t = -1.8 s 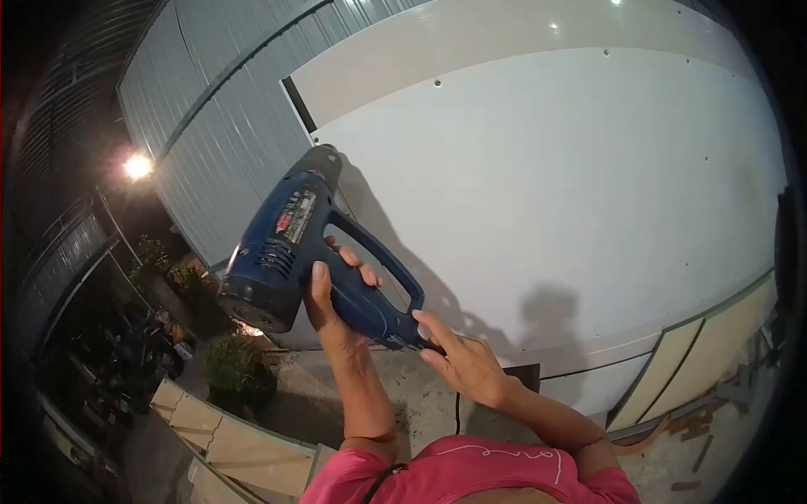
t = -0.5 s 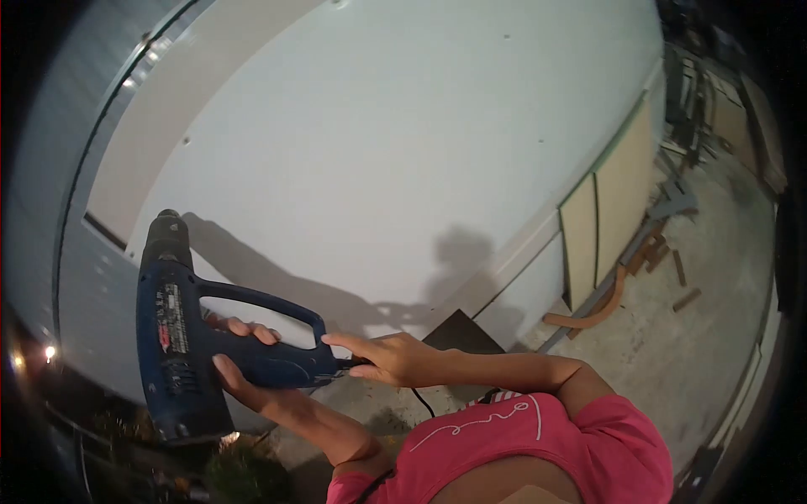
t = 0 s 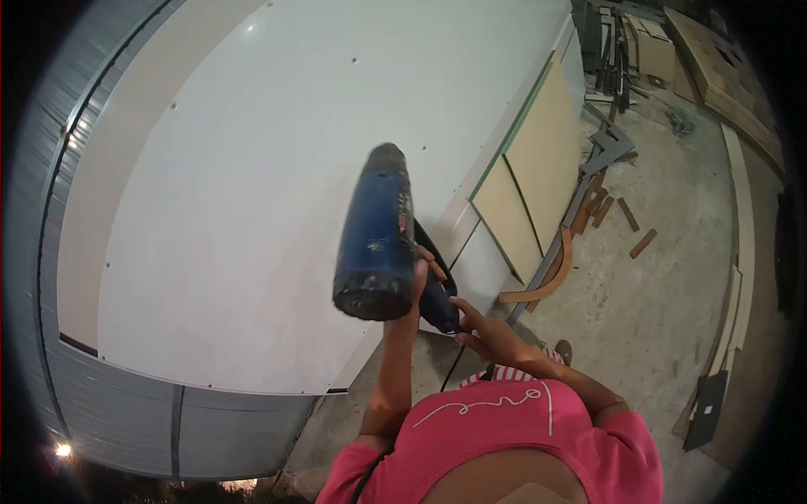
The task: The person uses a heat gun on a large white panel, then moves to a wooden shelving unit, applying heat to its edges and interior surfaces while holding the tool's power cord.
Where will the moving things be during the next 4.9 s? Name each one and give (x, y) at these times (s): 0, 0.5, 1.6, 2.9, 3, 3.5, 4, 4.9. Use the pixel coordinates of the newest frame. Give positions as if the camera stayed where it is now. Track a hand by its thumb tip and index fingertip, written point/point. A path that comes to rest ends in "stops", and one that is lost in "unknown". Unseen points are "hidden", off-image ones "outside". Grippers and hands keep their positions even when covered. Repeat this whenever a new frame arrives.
blue heat gun: (382, 233) (445, 182) (399, 119) outside outside outside outside outside
black power cord: (453, 367) (555, 294) (530, 140) (538, 93) (538, 84) (530, 76) (524, 96) (540, 82)
left hand: (425, 261)/(424, 255) (482, 184)/(482, 191) (471, 90)/(435, 95) outside outside outside outside outside
right hand: (459, 341)/(453, 301) (527, 275)/(517, 241) (519, 178)/(491, 146) (499, 79)/(467, 50) (499, 68)/(465, 43) (509, 65)/(489, 67) (522, 94)/(511, 102) (538, 78)/(535, 86)

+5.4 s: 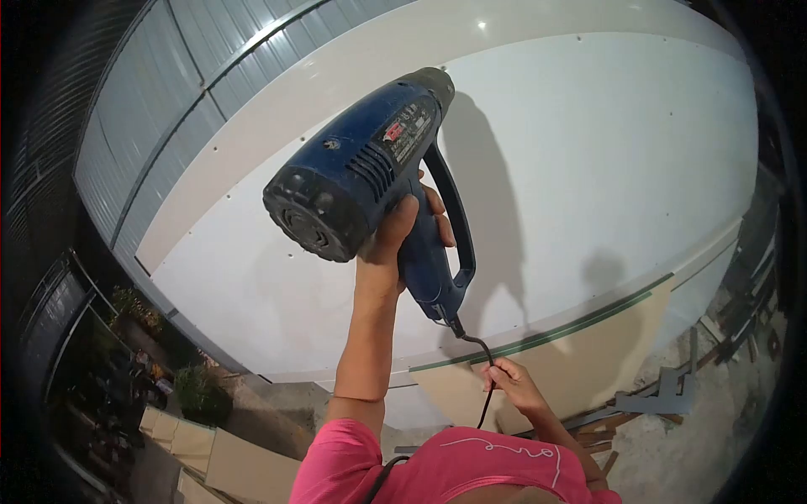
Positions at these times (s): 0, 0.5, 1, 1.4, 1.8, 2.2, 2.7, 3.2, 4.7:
blue heat gun: (376, 161) (419, 142) (465, 122) (581, 62) (598, 76) (598, 94) (622, 108) (585, 93) (705, 219)
black power cord: (492, 373) (537, 375) (558, 371) (592, 350) (601, 347) (620, 357) (641, 365) (653, 298) (737, 318)
left hand: (416, 199)/(418, 172) (462, 173)/(459, 158) (497, 152)/(502, 147) (612, 87)/(605, 99) (607, 91)/(607, 104) (598, 95)/(601, 104) (622, 115)/(623, 114) (595, 105)/(579, 100) (720, 229)/(710, 230)
right hand: (492, 369)/(484, 373) (539, 372)/(529, 375) (561, 375)/(549, 379) (596, 358)/(581, 360) (607, 359)/(591, 360) (627, 373)/(610, 371) (650, 384)/(636, 382) (681, 319)/(670, 319) (741, 309)/(735, 307)

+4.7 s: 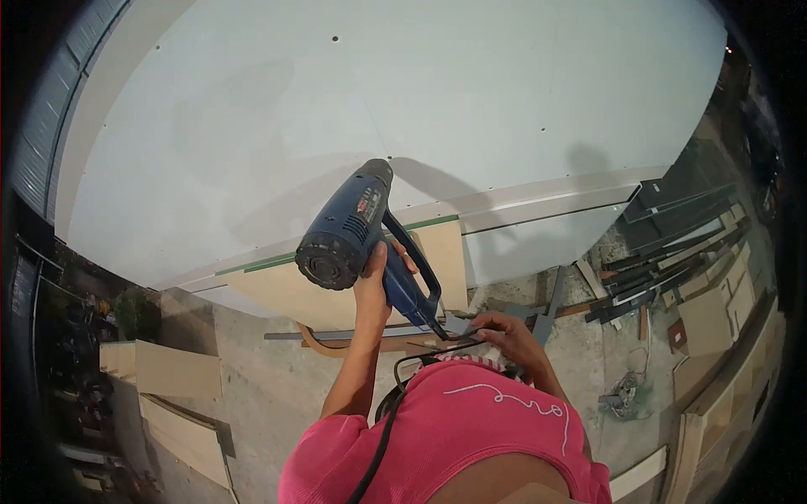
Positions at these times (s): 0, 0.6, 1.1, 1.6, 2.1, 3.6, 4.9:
blue heat gun: (356, 223) (369, 213) (362, 214) (269, 151) (268, 109) (278, 107) outside
black power cord: (467, 343) (478, 349) (475, 342) (464, 308) (475, 307) (463, 345) (457, 264)
left hand: (381, 243)/(388, 232) (392, 228)/(405, 234) (388, 229)/(398, 235) (307, 180)/(319, 154) (305, 134)/(322, 118) (304, 130)/(330, 120) outside
right hand: (479, 336)/(475, 327) (480, 330)/(478, 325) (477, 327)/(473, 324) (461, 320)/(455, 314) (474, 323)/(467, 314) unknown

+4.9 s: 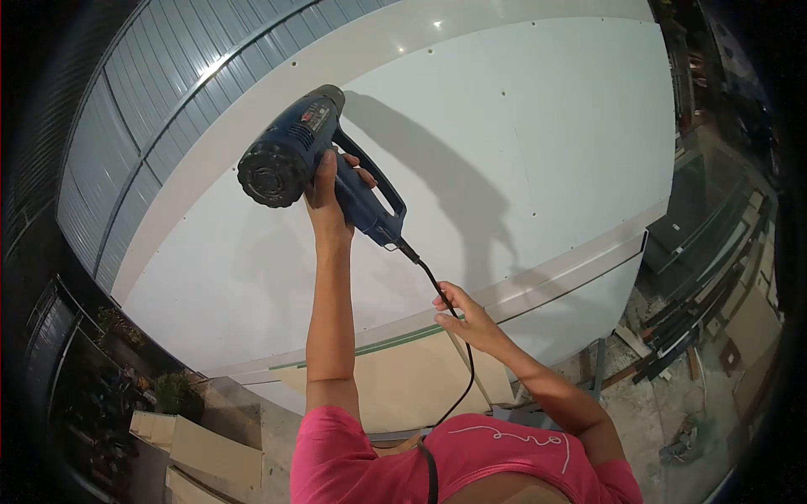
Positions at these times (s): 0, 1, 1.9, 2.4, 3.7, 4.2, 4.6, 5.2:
blue heat gun: (300, 142) (243, 116) (257, 109) (382, 86) outside outside (596, 32) (603, 55)
black power cord: (458, 321) (450, 340) (459, 338) (504, 336) (619, 271) (648, 277) (643, 296) (641, 299)
left hand: (331, 153)/(338, 148) (271, 116)/(286, 115) (283, 108)/(295, 110) (417, 108)/(419, 115) outside/(522, 13) outside/(541, 13) (618, 50)/(604, 60) (627, 75)/(613, 84)
right hand: (437, 319)/(440, 286) (448, 354)/(443, 345) (471, 359)/(462, 358) (520, 358)/(511, 356) (645, 300)/(630, 296) (671, 303)/(656, 301) (665, 313)/(653, 317) (663, 314)/(650, 318)

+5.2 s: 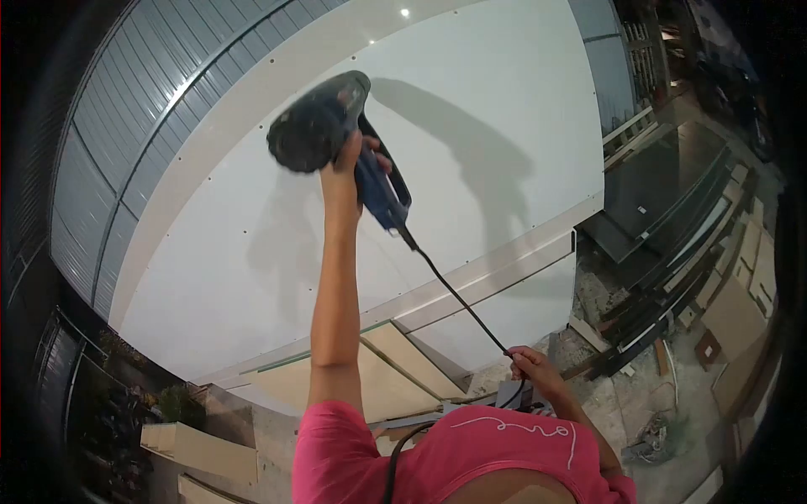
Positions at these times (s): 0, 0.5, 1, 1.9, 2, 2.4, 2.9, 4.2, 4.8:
blue heat gun: (328, 120) (306, 205) (319, 204) (397, 280) (399, 278) (394, 274) (392, 272) (542, 234) (559, 222)
black power cord: (492, 336) (500, 350) (500, 350) (530, 367) (531, 368) (530, 371) (517, 380) (607, 340) (622, 325)
left hand: (358, 131)/(366, 137) (332, 211)/(343, 213) (350, 211)/(358, 215) (416, 287)/(420, 291) (422, 287)/(427, 292) (412, 282)/(417, 285) (405, 280)/(410, 282) (558, 246)/(557, 252) (574, 233)/(573, 239)
right hand: (518, 355)/(507, 355) (515, 356)/(507, 357) (516, 355)/(508, 354) (540, 369)/(535, 372) (542, 369)/(537, 372) (539, 372)/(533, 375) (523, 385)/(516, 386) (616, 334)/(613, 334) (629, 319)/(626, 320)

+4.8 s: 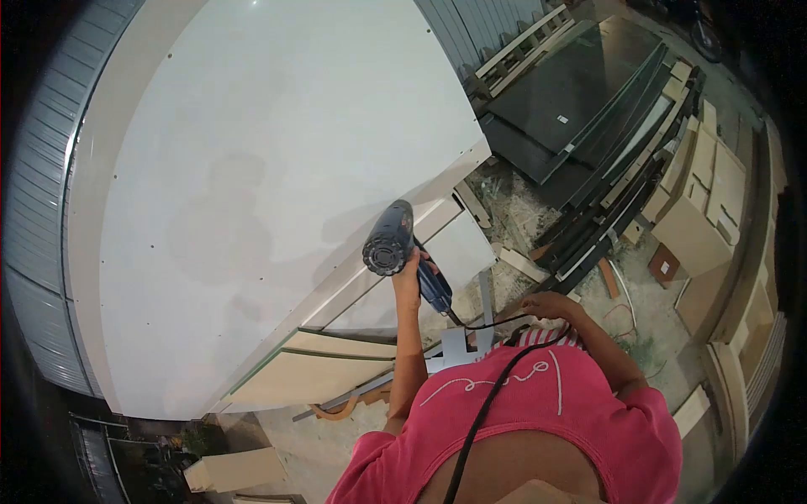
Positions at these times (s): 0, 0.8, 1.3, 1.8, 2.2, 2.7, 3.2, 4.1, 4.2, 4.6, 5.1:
blue heat gun: (393, 237) (470, 175) (465, 125) (435, 40) (414, 24) outside outside (316, 289) (320, 332) (320, 442) outside
black power cord: (517, 318) (539, 300) (531, 285) (534, 260) (530, 259) (529, 219) (515, 222) (494, 410) (481, 410) (410, 450) outside
left hand: (415, 247)/(420, 250) (490, 193)/(488, 200) (492, 146)/(491, 157) (473, 61)/(466, 67) (459, 47)/(450, 54) outside outside (351, 321)/(315, 302) (351, 353)/(320, 341) (342, 451)/(332, 450) outside
right hand: (523, 312)/(523, 308) (547, 296)/(546, 291) (547, 296)/(542, 291) (547, 279)/(541, 275) (546, 284)/(540, 276) (553, 253)/(543, 250) (543, 256)/(532, 254) (441, 294)/(432, 283) (408, 327)/(394, 313) (347, 451)/(340, 439) outside

